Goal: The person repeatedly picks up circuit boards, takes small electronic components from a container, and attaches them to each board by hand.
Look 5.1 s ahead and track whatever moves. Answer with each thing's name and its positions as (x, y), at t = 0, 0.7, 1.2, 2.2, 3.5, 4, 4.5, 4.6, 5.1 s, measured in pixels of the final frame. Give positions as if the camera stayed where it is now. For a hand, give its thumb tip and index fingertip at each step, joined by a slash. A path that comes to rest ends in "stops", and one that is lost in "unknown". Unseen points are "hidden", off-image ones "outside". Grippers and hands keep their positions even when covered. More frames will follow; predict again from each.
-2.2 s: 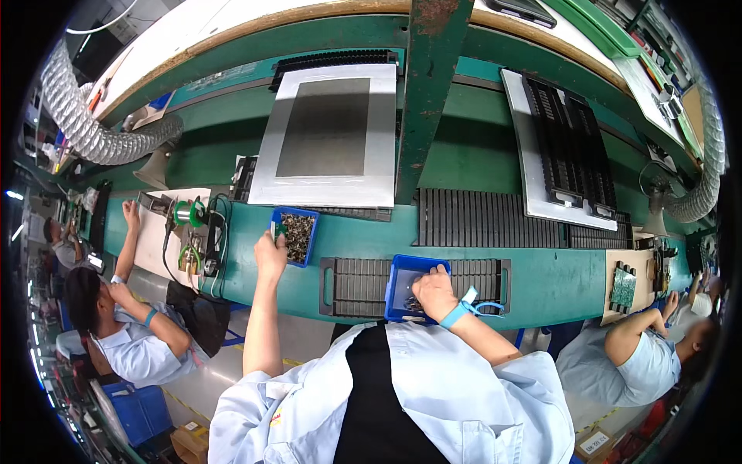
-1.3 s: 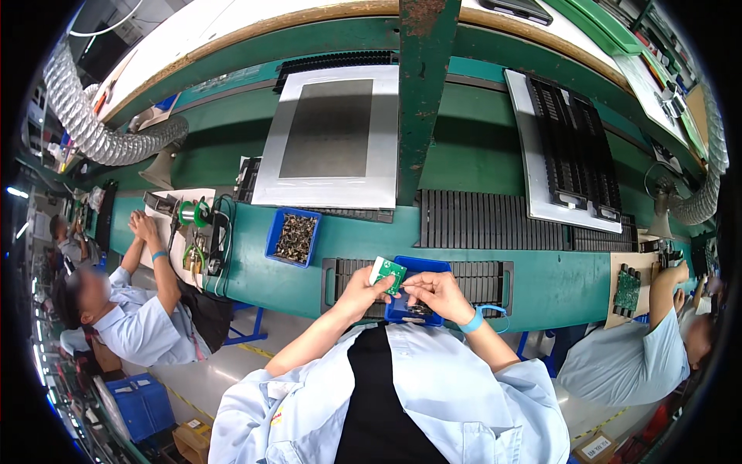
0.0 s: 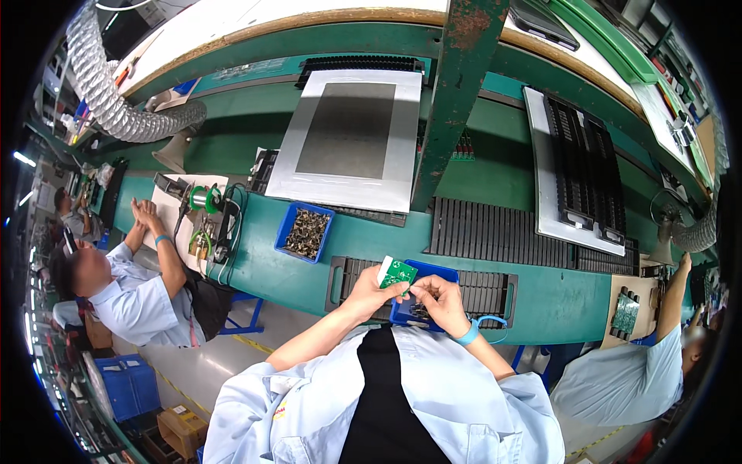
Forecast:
small green circuit board with white edge: (398, 274) (396, 274) (395, 274) (308, 232) hidden hidden (386, 277) stops
left hand: (406, 286)/(405, 280) (404, 285)/(404, 280) (403, 285)/(403, 282) (307, 236)/(302, 237) unknown

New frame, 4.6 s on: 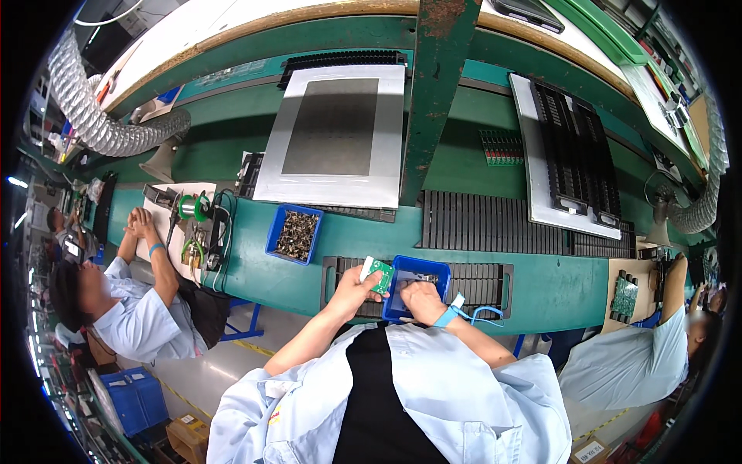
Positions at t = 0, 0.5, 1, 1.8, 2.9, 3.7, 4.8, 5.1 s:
small green circuit board with white edge: (378, 275) (378, 275) (378, 277) (382, 277) (382, 273) (313, 232) (344, 256) (348, 258)
left hand: (380, 273)/(383, 276) (380, 275)/(382, 276) (381, 277)/(383, 279) (385, 278)/(388, 279) (392, 283)/(391, 277) (323, 239)/(322, 234) (347, 259)/(347, 261) (352, 261)/(353, 263)
right hand: (407, 296)/(408, 294) (414, 291)/(416, 290) (411, 288)/(412, 289) (407, 285)/(403, 281) (403, 286)/(401, 285) (412, 280)/(415, 281) (400, 283)/(404, 284) (410, 283)/(410, 279)

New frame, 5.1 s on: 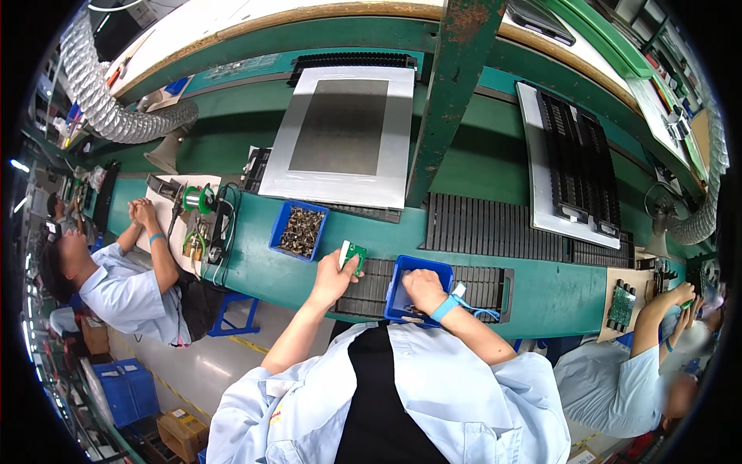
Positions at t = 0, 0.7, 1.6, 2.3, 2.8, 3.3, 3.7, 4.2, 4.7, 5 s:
small green circuit board with white edge: (352, 256) (387, 267) (387, 266) (387, 266) (393, 275) (302, 223) (298, 232) (323, 242) (378, 267) (389, 272)
left hand: (356, 259)/(357, 261) (391, 269)/(397, 265) (396, 274)/(393, 267) (398, 275)/(397, 269) (402, 287)/(401, 283) (307, 231)/(305, 231) (301, 234)/(301, 238) (328, 242)/(328, 244) (381, 268)/(383, 268) (393, 274)/(397, 274)
right hand: (412, 283)/(412, 280) (411, 273)/(409, 270) (408, 279)/(405, 279) (409, 280)/(409, 279) (406, 286)/(407, 287) (422, 305)/(425, 303) (420, 306)/(420, 305) (412, 280)/(414, 281) (413, 284)/(412, 287) (413, 284)/(409, 283)

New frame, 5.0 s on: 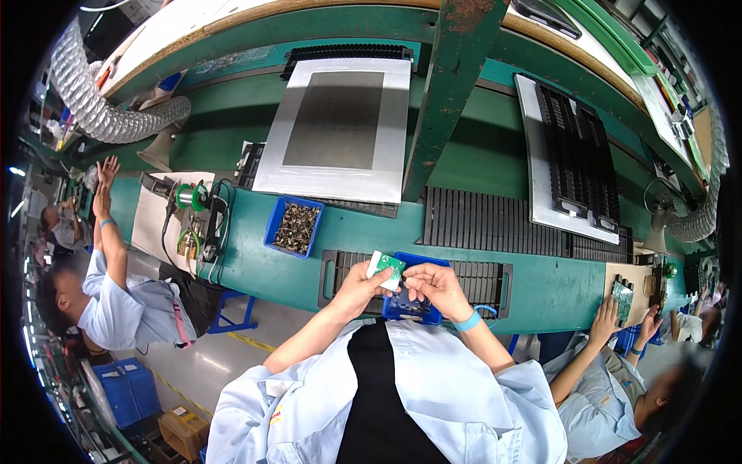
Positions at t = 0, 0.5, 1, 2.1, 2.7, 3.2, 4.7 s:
small green circuit board with white edge: (386, 269) (390, 271) (389, 273) (284, 224) (383, 271) stops
left hand: (390, 271)/(394, 271) (399, 277)/(401, 274) (396, 284)/(396, 278) (292, 231)/(290, 229) (385, 271)/(389, 270) (389, 271)/(394, 271) (393, 280)/(392, 276)

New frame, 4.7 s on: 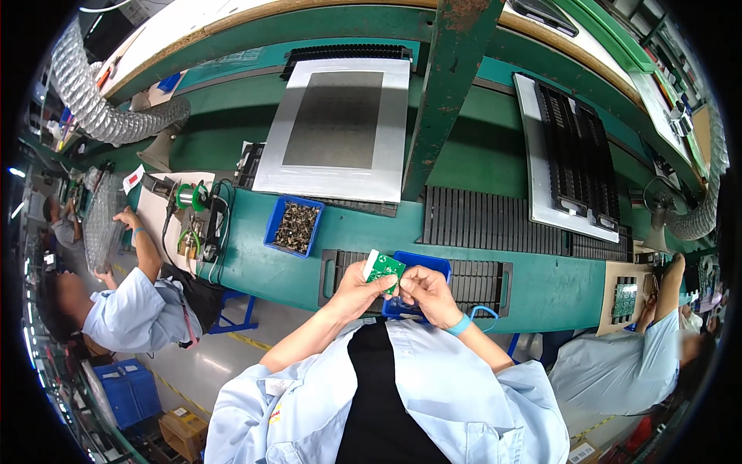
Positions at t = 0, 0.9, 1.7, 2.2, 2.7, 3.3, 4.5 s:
small green circuit board with white edge: (385, 270) (280, 226) (352, 223) (354, 223) (348, 216) (341, 248) (388, 279)
left hand: (393, 279)/(392, 275) (281, 222)/(279, 228) (341, 222)/(342, 216) (344, 219)/(343, 218) (340, 221)/(341, 211) (349, 248)/(349, 247) (397, 289)/(395, 283)
right hand: (403, 282)/(401, 284) (391, 447)/(369, 463) (416, 407)/(407, 440) (406, 398)/(390, 434) (417, 276)/(416, 274) (417, 280)/(419, 280) (406, 296)/(405, 292)

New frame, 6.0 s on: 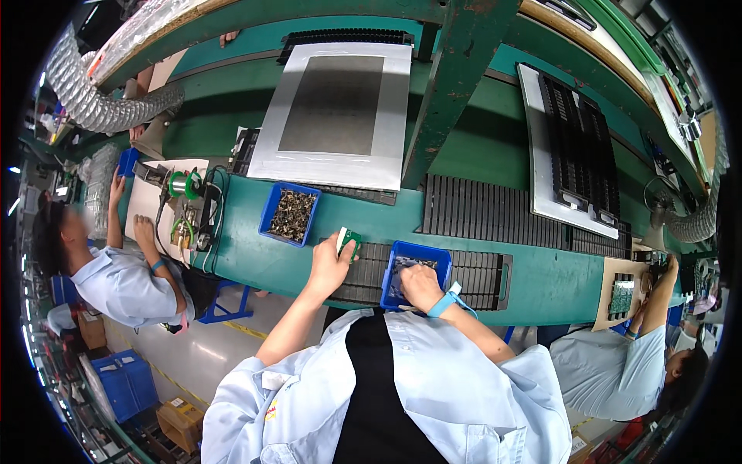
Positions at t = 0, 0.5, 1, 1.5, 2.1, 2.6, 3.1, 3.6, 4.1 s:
small green circuit board with white edge: (349, 244) (358, 251) (387, 269) (388, 272) (386, 269) (386, 274) (341, 241) (313, 226) (386, 260)
left hand: (350, 245)/(350, 244) (361, 254)/(361, 252) (389, 269)/(393, 269) (394, 276)/(396, 274) (396, 278)/(395, 273) (395, 284)/(395, 281) (352, 249)/(349, 242) (320, 227)/(315, 229) (389, 261)/(396, 256)
right hand: (405, 282)/(410, 282) (405, 274)/(411, 274) (405, 288)/(405, 294) (410, 292)/(408, 298) (405, 286)/(406, 289) (405, 290)/(406, 289) (402, 286)/(406, 284) (404, 285)/(409, 283) (410, 268)/(407, 267)

